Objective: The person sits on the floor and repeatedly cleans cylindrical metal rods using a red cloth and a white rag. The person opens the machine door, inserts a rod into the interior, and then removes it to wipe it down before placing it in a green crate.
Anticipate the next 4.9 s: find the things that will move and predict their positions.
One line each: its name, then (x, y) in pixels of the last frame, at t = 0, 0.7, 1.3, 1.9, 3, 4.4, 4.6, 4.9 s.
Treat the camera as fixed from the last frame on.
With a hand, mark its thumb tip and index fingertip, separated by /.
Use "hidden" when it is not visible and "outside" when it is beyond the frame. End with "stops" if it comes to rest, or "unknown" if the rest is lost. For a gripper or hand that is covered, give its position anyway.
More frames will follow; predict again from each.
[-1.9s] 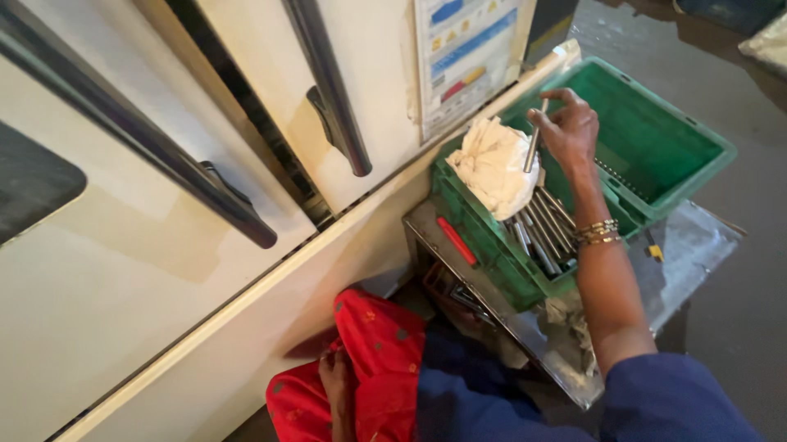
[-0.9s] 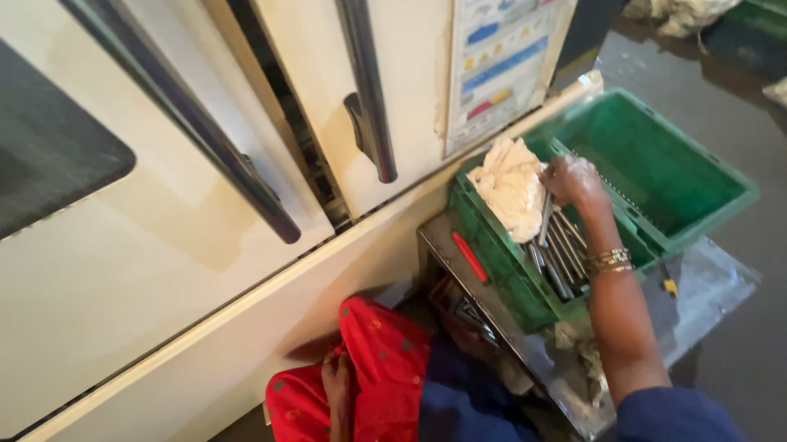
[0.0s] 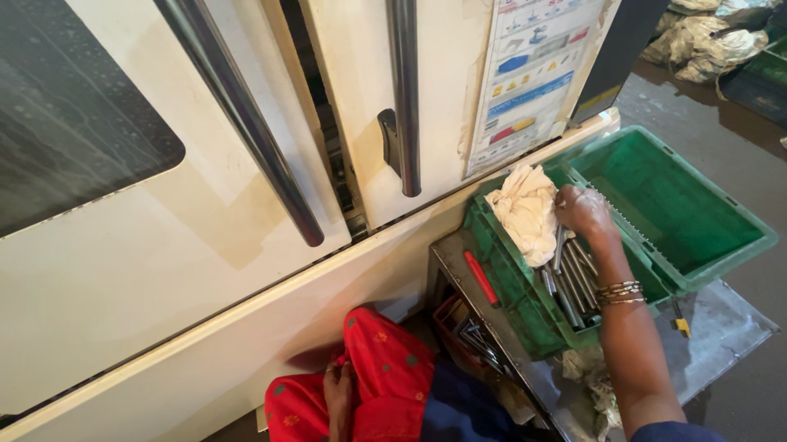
steel rod: (559, 246) (548, 189) (509, 202) (555, 195) (556, 252) hidden hidden hidden
cream sliding machine door with window: (148, 196) (148, 196) (148, 196) (148, 196) (123, 199) outside outside outside
left hand: (346, 353)/(345, 347) (348, 355)/(346, 350) (347, 355)/(346, 350) (292, 320)/(283, 316) (273, 93)/(287, 114) outside outside outside
right hand: (559, 208)/(558, 201) (561, 155)/(563, 142) (504, 207)/(503, 190) (552, 180)/(559, 197) (551, 233)/(571, 237) unknown

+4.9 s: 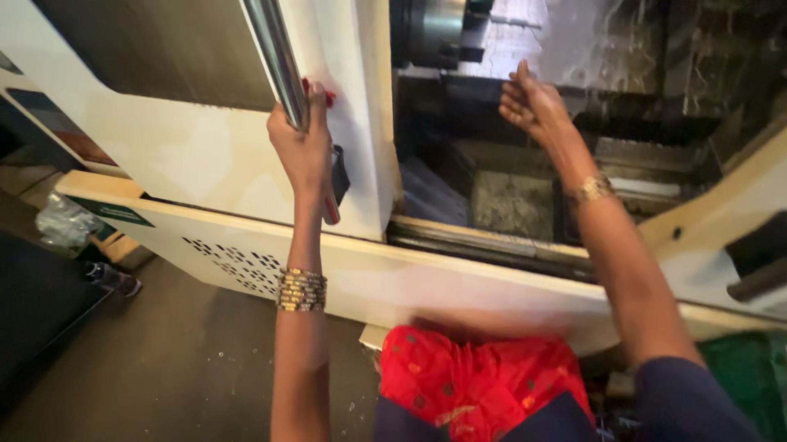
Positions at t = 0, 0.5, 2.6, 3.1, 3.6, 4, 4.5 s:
steel rod: hidden hidden hidden outside (744, 333) (605, 219) (545, 10)
steel rod: (514, 22) (539, 19) outside outside hidden hidden hidden
cream sliding machine door with window: (203, 123) (197, 122) hidden hidden hidden (220, 122) (188, 119)
right hand: (523, 65)/(509, 77) (544, 8)/(535, 9) outside outside (747, 340)/(785, 310) (622, 222)/(634, 202) (554, 12)/(584, 7)

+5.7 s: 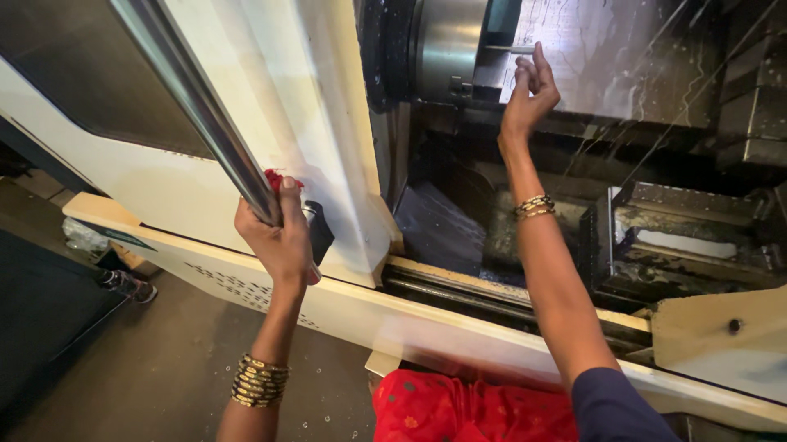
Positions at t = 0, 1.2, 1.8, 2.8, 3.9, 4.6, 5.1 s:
steel rod: (513, 50) (534, 91) (534, 91) hidden hidden hidden hidden
cream sliding machine door with window: (184, 160) (199, 157) (269, 181) (386, 178) (459, 201) (406, 186) (406, 186)
left hand: (286, 179)/(289, 187) (272, 164)/(272, 167) (253, 157)/(261, 172) (563, 227)/(548, 235) (677, 314)/(651, 272) (568, 416)/(551, 378) outside
right hand: (521, 68)/(539, 42) (459, 232)/(467, 212) outside outside outside outside outside

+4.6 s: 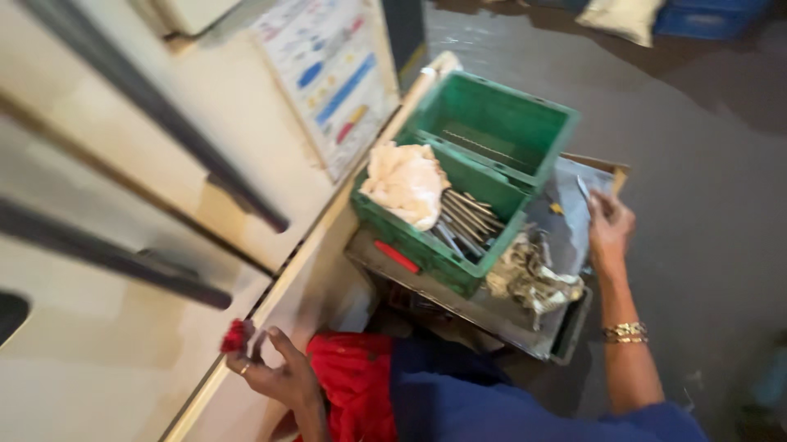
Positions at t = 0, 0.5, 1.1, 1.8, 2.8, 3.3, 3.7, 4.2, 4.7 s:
steel rod: (584, 192) (348, 297) (287, 292) (276, 251) (296, 257) (296, 277) stops
left hand: (275, 328)/(243, 330) (335, 307)/(319, 291) (307, 283)/(285, 282) (285, 292)/(257, 295) (321, 269)/(277, 271) (325, 270)/(277, 278) (322, 273)/(276, 283) (320, 264)/(286, 273) (321, 265)/(287, 278)
right hand: (589, 197)/(591, 189) (352, 302)/(336, 296) (320, 273)/(304, 268) (313, 238)/(301, 229) (318, 240)/(308, 240) (317, 255)/(306, 252) (316, 235)/(310, 232) (314, 232)/(315, 234) (314, 245)/(308, 240)

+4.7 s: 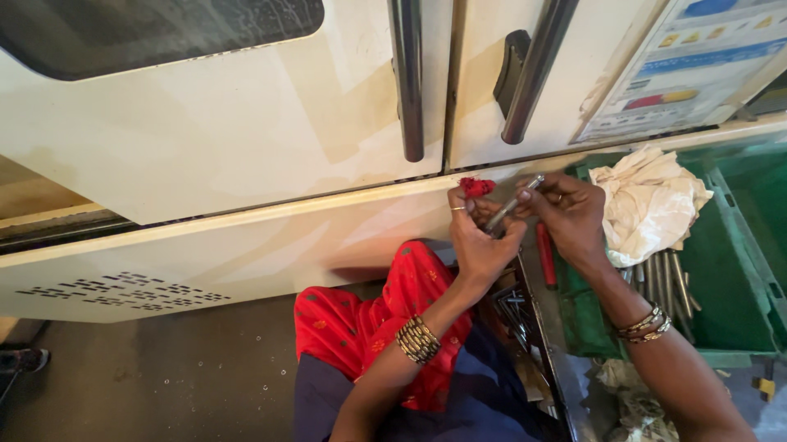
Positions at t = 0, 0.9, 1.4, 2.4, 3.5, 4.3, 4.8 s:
left hand: (516, 215)/(480, 197) (501, 217)/(458, 179) (507, 221)/(475, 192) (508, 221)/(476, 187) (519, 212)/(485, 194) (511, 216)/(475, 189) (496, 227)/(471, 207)
right hand: (525, 193)/(523, 184) (526, 188)/(517, 176) (532, 184)/(522, 172) (525, 195)/(518, 180) (539, 184)/(536, 181) (526, 194)/(534, 191) (543, 182)/(555, 186)

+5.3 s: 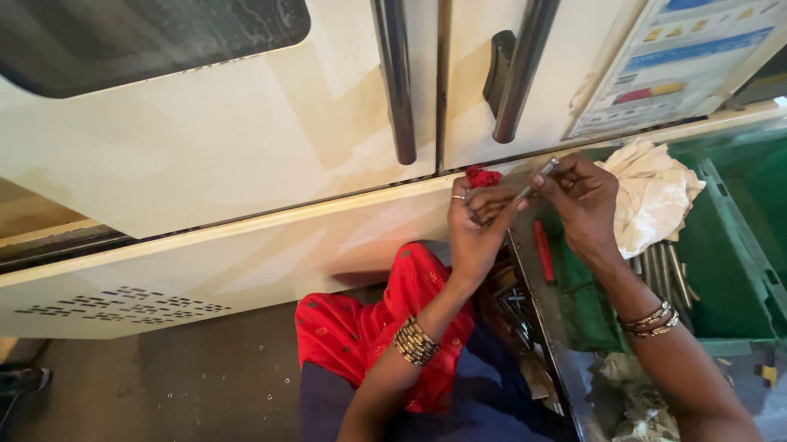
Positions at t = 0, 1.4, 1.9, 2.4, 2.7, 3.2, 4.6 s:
steel rod: (526, 190) (509, 201) (498, 208) (494, 232) (492, 243) (488, 210) (402, 223)
left hand: (519, 201)/(489, 183) (490, 213)/(468, 191) (487, 202)/(474, 181) (458, 207)/(441, 189) (438, 213)/(426, 194) (461, 219)/(432, 186) (408, 221)/(351, 191)
right hand: (537, 179)/(542, 178) (512, 210)/(509, 186) (510, 216)/(493, 203) (607, 198)/(598, 188) (493, 245)/(490, 233) (490, 216)/(486, 204) (542, 244)/(552, 239)

